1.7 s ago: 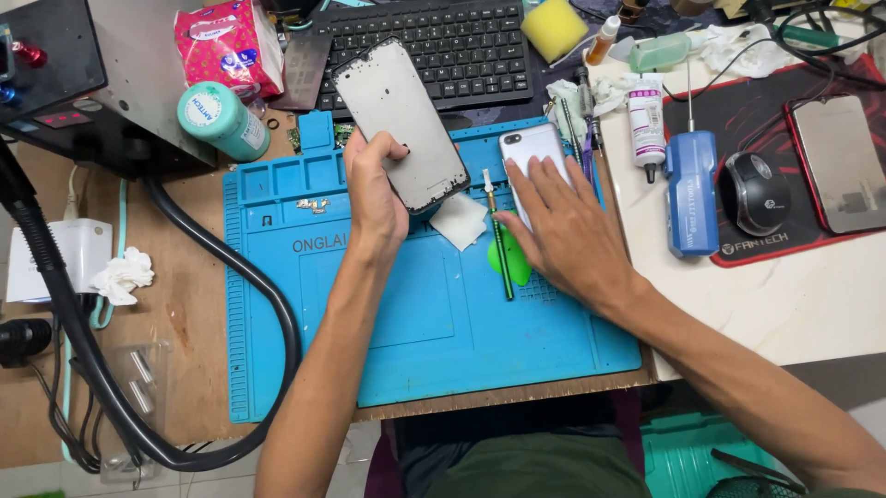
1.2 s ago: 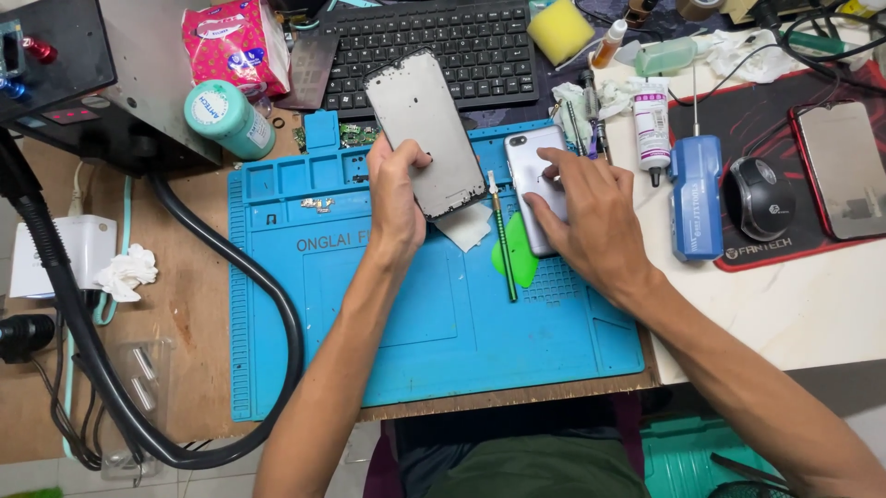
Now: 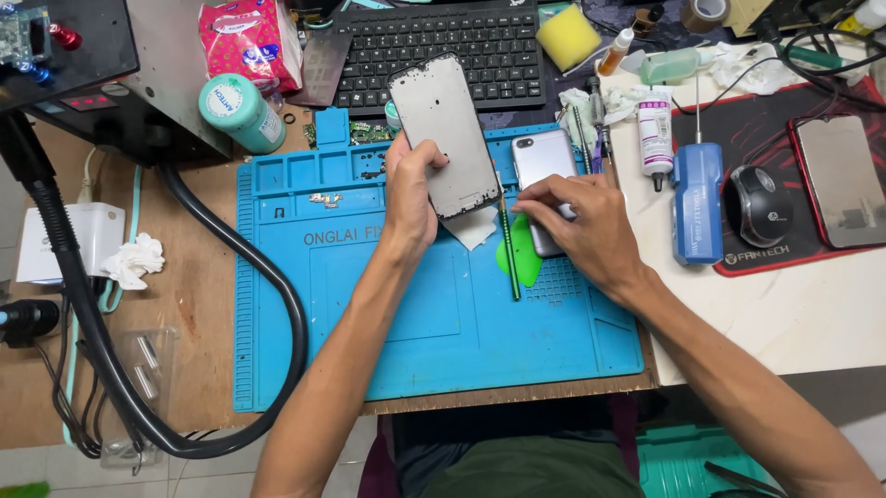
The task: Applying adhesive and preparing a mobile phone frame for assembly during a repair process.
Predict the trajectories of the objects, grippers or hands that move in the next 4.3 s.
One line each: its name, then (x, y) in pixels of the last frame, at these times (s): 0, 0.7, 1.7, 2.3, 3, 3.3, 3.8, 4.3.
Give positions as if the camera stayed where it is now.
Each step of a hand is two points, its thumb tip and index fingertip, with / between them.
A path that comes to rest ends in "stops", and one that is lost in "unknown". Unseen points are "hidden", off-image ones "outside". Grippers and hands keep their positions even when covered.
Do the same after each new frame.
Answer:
gray phone frame with black edges: (444, 136) (484, 155) (527, 190) stops
white and purple adhesive tube: (655, 130) (655, 130) (654, 127) (661, 88) (633, 146) (624, 151) (598, 175) (598, 168)
small black tube cap: (658, 181) (658, 181) hidden (654, 170) (546, 180) (534, 173) hidden hidden
left hand: (447, 164)/(441, 144) (483, 166)/(486, 141) (513, 180)/(521, 141) (504, 168)/(510, 130) (555, 186)/(556, 182) (542, 176)/(542, 186) (510, 153)/(515, 194) (511, 157)/(527, 170)
right hand: (521, 201)/(520, 195) (537, 179)/(531, 174) (637, 147)/(669, 100) (671, 110)/(683, 56) (637, 135)/(603, 138) (631, 137)/(589, 137) (581, 177)/(564, 152) (582, 168)/(568, 138)

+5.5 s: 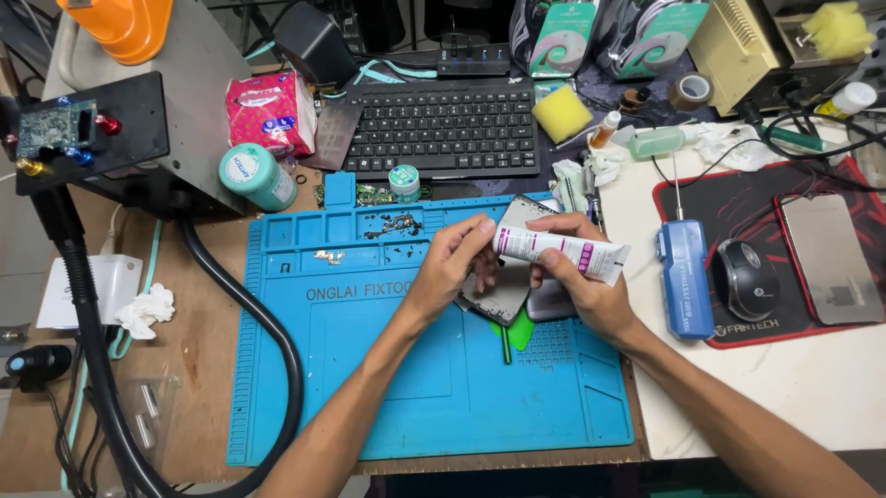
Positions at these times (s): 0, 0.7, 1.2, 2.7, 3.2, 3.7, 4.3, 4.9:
gray phone frame with black edges: (507, 266) (507, 266) (513, 260) (525, 261) (525, 261) (518, 252) (500, 243) (461, 237)
white and purple adhesive tube: (559, 252) (602, 223) (620, 200) (601, 266) (631, 274) (579, 248) (517, 243) (465, 229)
small black tube cap: hidden (461, 224) hidden (483, 225) (483, 225) (483, 225) hidden hidden
red-edged phone with reflective screen: (829, 259) (829, 259) (829, 259) (829, 259) (828, 251) (825, 256) (849, 258) (585, 262)
left hand: (493, 224)/(499, 262) (465, 224)/(469, 204) (511, 262)/(494, 216) (624, 248)/(629, 256) (679, 295)/(642, 296) (609, 257)/(578, 252) (539, 249)/(505, 217) (492, 234)/(447, 209)
right hand: (544, 250)/(533, 222) (600, 207)/(586, 189) (627, 200)/(628, 168) (713, 250)/(733, 205) (788, 263)/(862, 221) (784, 268)/(868, 232) (809, 271)/outside (568, 299)/(610, 238)

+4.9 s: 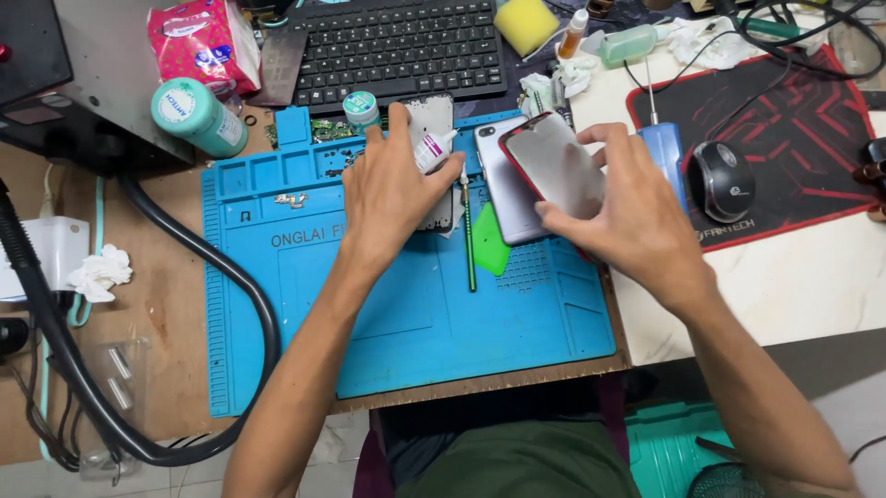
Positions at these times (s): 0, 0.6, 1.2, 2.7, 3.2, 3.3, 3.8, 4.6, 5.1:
gray phone frame with black edges: (428, 163) (400, 168) (409, 121) (464, 140) (473, 153) (473, 154) (463, 166) (448, 127) (497, 145)
white and purple adhesive tube: (429, 152) (400, 157) (405, 126) hidden hidden hidden (582, 215) (625, 45) (574, 131)
red-edged phone with reflective screen: (558, 174) (491, 162) (490, 175) (502, 178) stops
left hand: (459, 153)/(409, 131) (431, 162)/(380, 126) (447, 122)/(381, 66) (480, 170)/(442, 96) (488, 184)/(461, 111) (487, 186)/(457, 110) (453, 221)/(436, 129) (426, 145)/(386, 70) (485, 187)/(444, 89)
right hand: (541, 213)/(582, 144) (479, 188)/(514, 128) (448, 164)/(456, 101) unknown

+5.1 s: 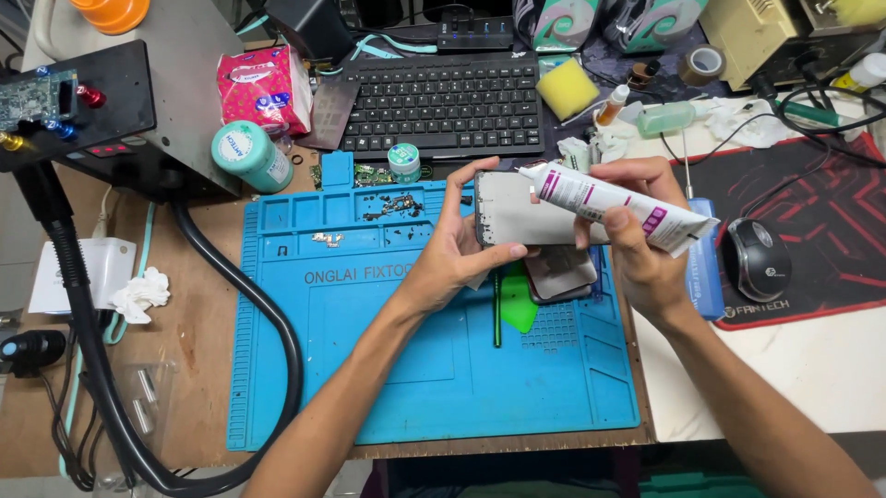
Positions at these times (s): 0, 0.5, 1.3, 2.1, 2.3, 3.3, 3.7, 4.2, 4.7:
gray phone frame with black edges: (540, 210) (548, 212) (556, 219) (561, 219) (561, 220) (563, 220) (564, 220) (564, 220) (553, 225)
white and purple adhesive tube: (619, 208) (611, 194) (588, 215) (579, 225) stops
left hand: (526, 251)/(493, 154) (527, 250)/(502, 156) (521, 263)/(507, 170) (523, 262)/(511, 165) (523, 263)/(511, 165) (522, 263)/(511, 164) (519, 265)/(511, 166) (520, 266)/(512, 167) (507, 247)/(507, 167)
right hand: (608, 207)/(602, 169) (676, 193)/(587, 160) (611, 207)/(565, 184) (598, 215)/(566, 191) stops

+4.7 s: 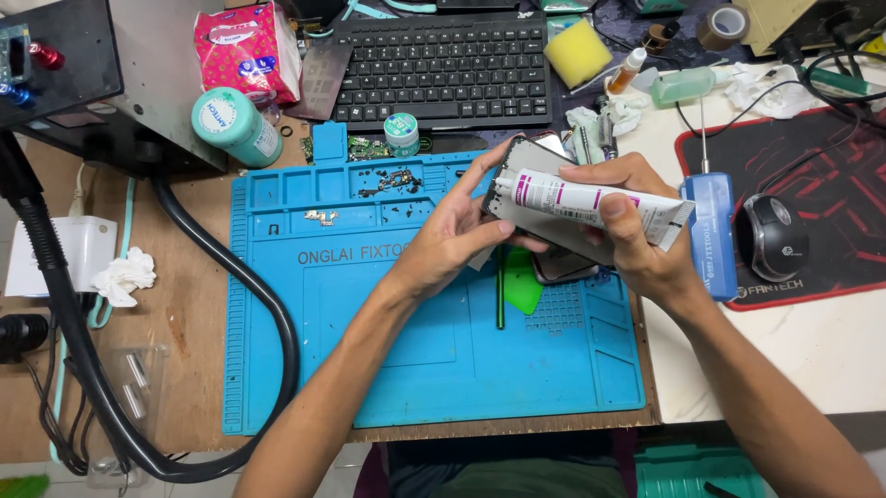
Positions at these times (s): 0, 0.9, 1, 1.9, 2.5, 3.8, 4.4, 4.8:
white and purple adhesive tube: (598, 205) (579, 221) stops
left hand: (515, 228)/(515, 140) (511, 212)/(528, 166) stops
right hand: (614, 196)/(574, 170) (586, 214)/(558, 185) stops

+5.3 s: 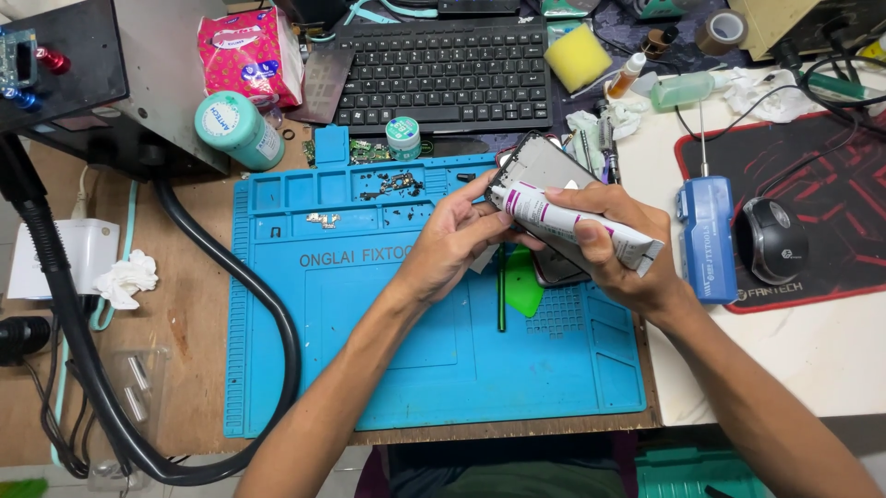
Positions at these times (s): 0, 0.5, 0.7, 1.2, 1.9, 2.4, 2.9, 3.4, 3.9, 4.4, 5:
white and purple adhesive tube: (580, 224) (581, 223) (585, 220) (585, 219) (579, 226) (582, 222) (590, 220) (592, 218) (594, 216) (594, 216) (610, 200)
right hand: (585, 221)/(561, 190) (586, 219)/(562, 187) (589, 216)/(564, 185) (590, 216)/(564, 185) (585, 222)/(560, 194) (593, 214)/(567, 186) (596, 211)/(569, 181) (600, 213)/(573, 179) (601, 210)/(573, 180) (604, 209)/(576, 178) (629, 201)/(602, 167)

